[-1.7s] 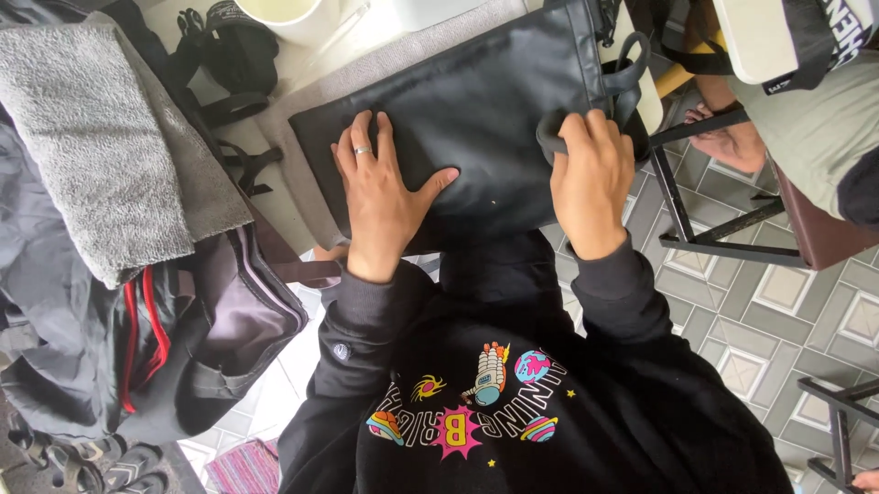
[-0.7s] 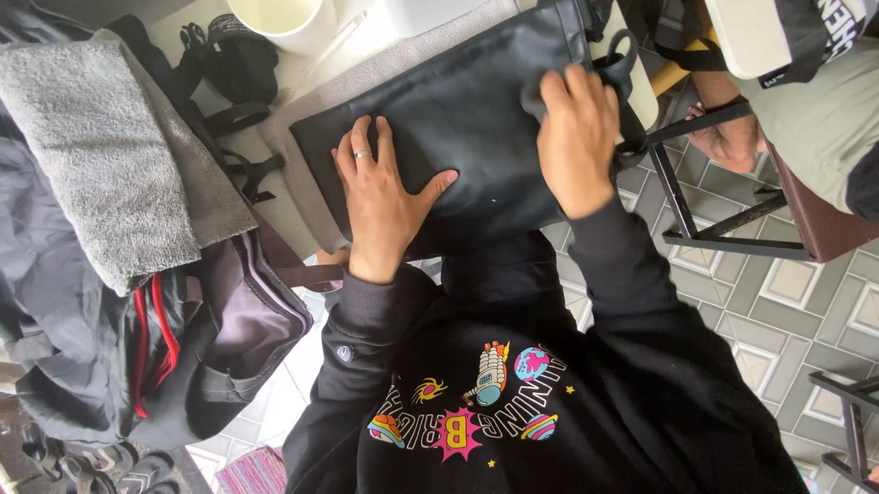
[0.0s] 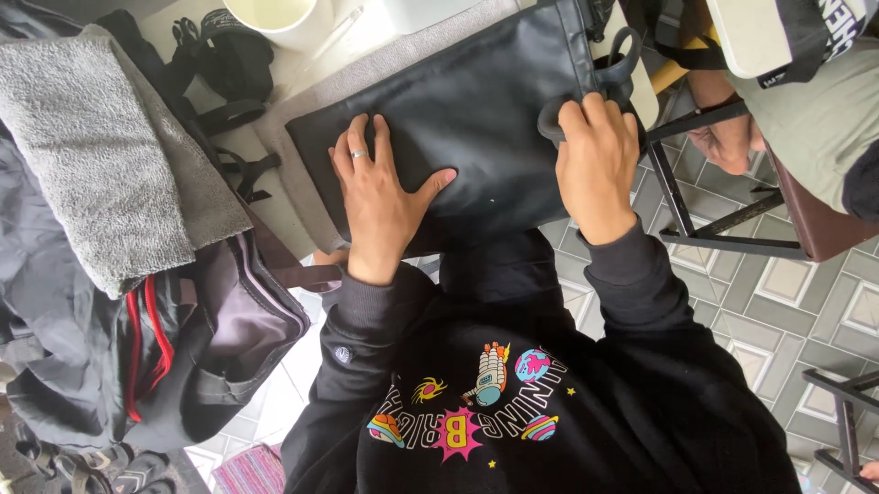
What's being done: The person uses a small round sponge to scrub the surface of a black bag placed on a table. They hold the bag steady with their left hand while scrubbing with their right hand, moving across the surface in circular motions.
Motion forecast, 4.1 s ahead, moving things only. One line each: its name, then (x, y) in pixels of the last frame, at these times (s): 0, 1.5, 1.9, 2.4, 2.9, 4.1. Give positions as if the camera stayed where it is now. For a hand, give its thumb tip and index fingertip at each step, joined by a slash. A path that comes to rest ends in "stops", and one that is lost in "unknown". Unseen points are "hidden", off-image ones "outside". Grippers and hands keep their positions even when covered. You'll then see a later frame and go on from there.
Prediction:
small round dark gray sponge: (554, 121) (545, 83) (521, 78) (512, 128) (471, 59) (484, 164)
right hand: (571, 132)/(565, 119) (562, 92)/(559, 82) (526, 79)/(532, 73) (522, 140)/(520, 132) (484, 71)/(479, 70) (494, 173)/(489, 173)

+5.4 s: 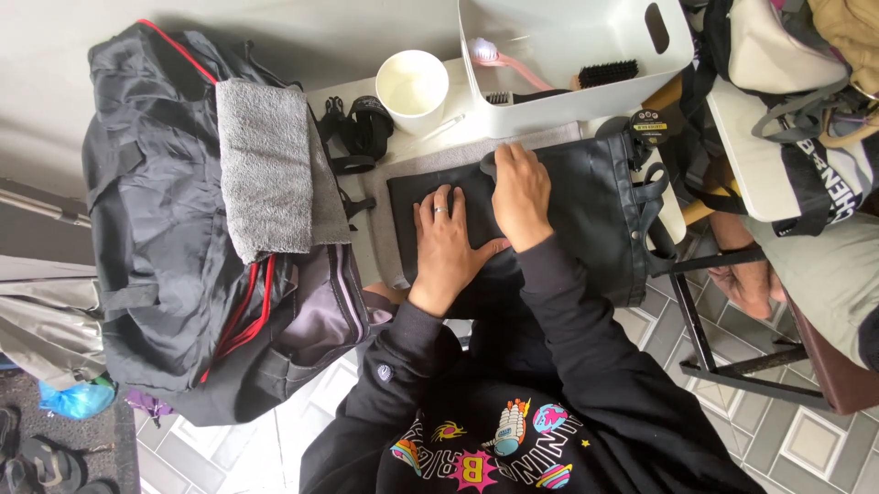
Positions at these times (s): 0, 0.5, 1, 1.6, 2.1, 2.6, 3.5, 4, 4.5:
small round dark gray sponge: (492, 165) (513, 215) (498, 191) (481, 173) (479, 170) (487, 239) (462, 219) (453, 227) (428, 182)
left hand: (510, 247)/(458, 193) (512, 248)/(459, 194) (506, 248)/(458, 193) (504, 251)/(461, 195) (420, 226)/(415, 208) stops
right hand: (505, 174)/(500, 169) (523, 226)/(519, 220) (505, 205)/(503, 199) (496, 181)/(489, 177) (489, 182)/(488, 178) (497, 250)/(494, 244) (474, 231)/(470, 225) (464, 240)/(460, 232) (445, 190)/(438, 187)

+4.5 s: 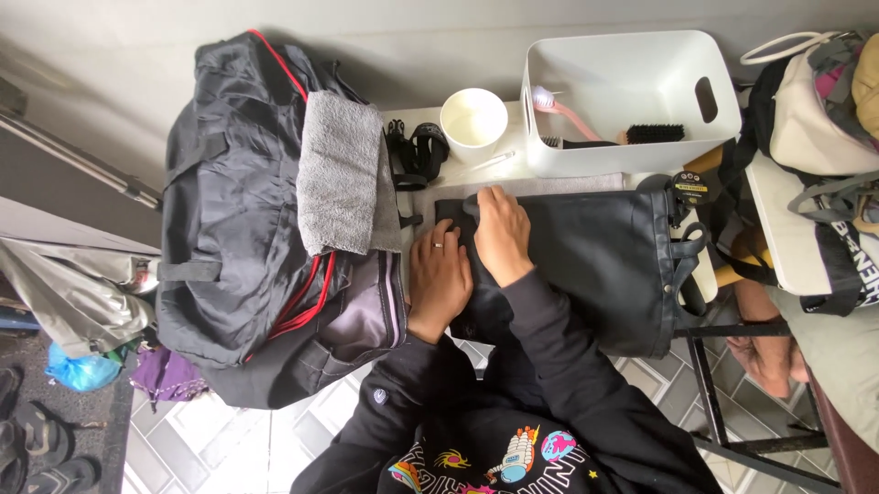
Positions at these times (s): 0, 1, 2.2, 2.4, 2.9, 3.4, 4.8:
small round dark gray sponge: (474, 206) (461, 229) (454, 219) (448, 210) (467, 223) (482, 269) (468, 226)
left hand: (462, 245)/(458, 233) (451, 249)/(448, 226) (431, 255)/(415, 215) (431, 255)/(413, 214) (440, 252)/(448, 224) stops
right hand: (488, 216)/(482, 211) (473, 242)/(469, 238) (467, 227)/(462, 223) (461, 219)/(455, 217) (472, 238)/(472, 231) (490, 286)/(490, 274) (479, 241)/(479, 233)

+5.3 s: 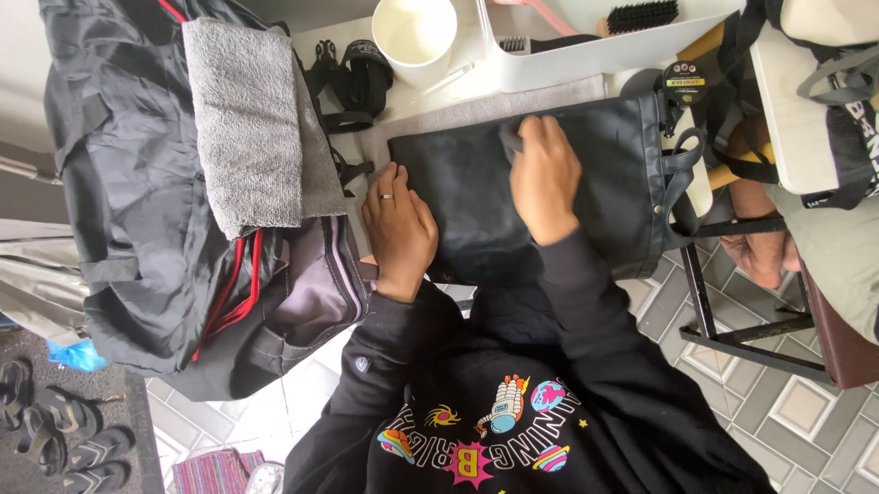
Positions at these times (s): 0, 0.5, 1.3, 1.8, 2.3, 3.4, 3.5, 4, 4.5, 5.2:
small round dark gray sponge: (514, 137) (487, 204) (470, 200) (546, 124) (563, 204) (611, 140) (598, 124) (560, 175) (591, 150) (543, 210)
left hand: (406, 192)/(407, 169) (414, 193)/(412, 171) (420, 194)/(413, 172) (427, 198)/(412, 173) (429, 197)/(415, 173) (427, 189)/(418, 171) (427, 189)/(418, 171) (552, 215)/(553, 156) (594, 176)/(612, 139) (549, 235)/(568, 204)
right hand: (516, 151)/(521, 143) (498, 218)/(500, 202) (483, 214)/(482, 201) (547, 139)/(553, 125) (572, 220)/(573, 204) (604, 153)/(621, 144) (584, 133)/(609, 121) (558, 189)/(576, 164) (626, 206)/(629, 195) (617, 199)/(614, 207)

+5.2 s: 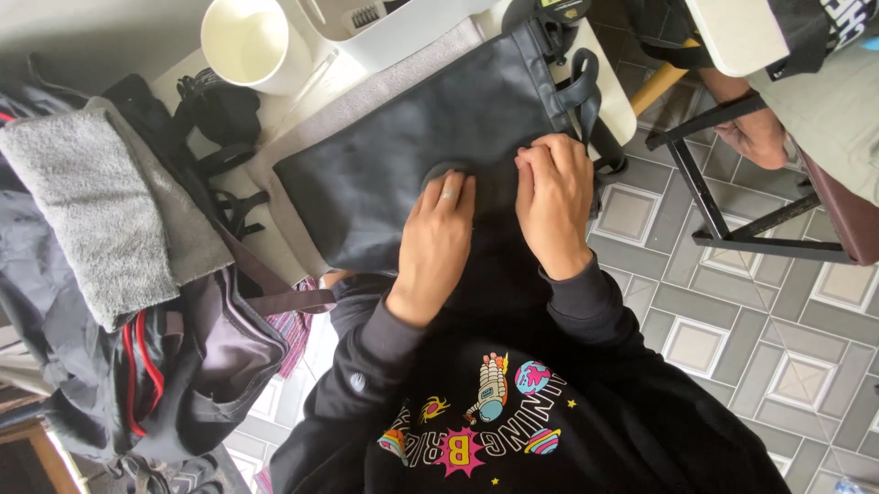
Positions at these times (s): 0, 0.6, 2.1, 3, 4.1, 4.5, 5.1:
small round dark gray sponge: (448, 187) (416, 152) hidden hidden hidden hidden hidden
left hand: (465, 210)/(471, 173) (434, 177)/(421, 143) (410, 173)/(371, 137) (393, 165)/(354, 124) (474, 184)/(451, 132) (416, 238)/(398, 193) (459, 202)/(450, 154)

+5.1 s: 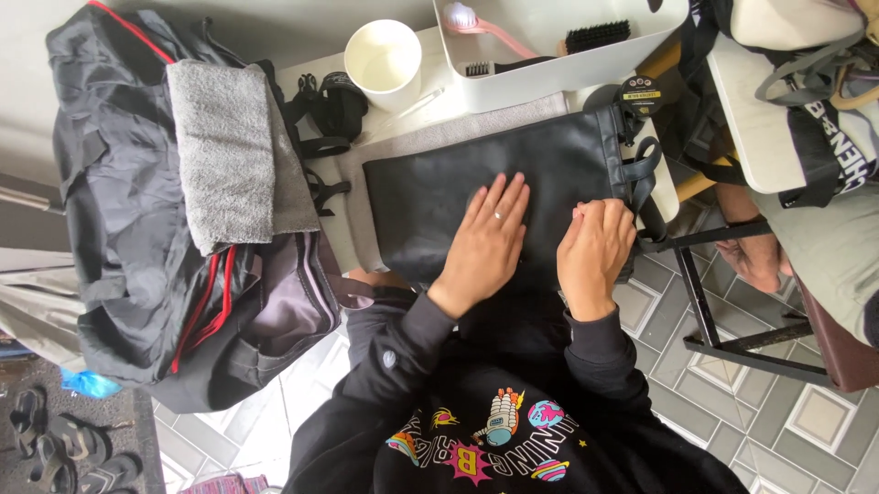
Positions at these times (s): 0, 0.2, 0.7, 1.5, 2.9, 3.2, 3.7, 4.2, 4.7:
small round dark gray sponge: hidden hidden hidden hidden hidden (385, 212) (410, 254) (407, 175) (435, 248)
left hand: (518, 226)/(523, 183) (487, 249)/(495, 207) (467, 205)/(452, 164) (441, 202)/(418, 167) (458, 258)/(449, 219) (408, 222)/(395, 192) (429, 270)/(418, 239) (429, 185)/(417, 157) (451, 261)/(444, 227)

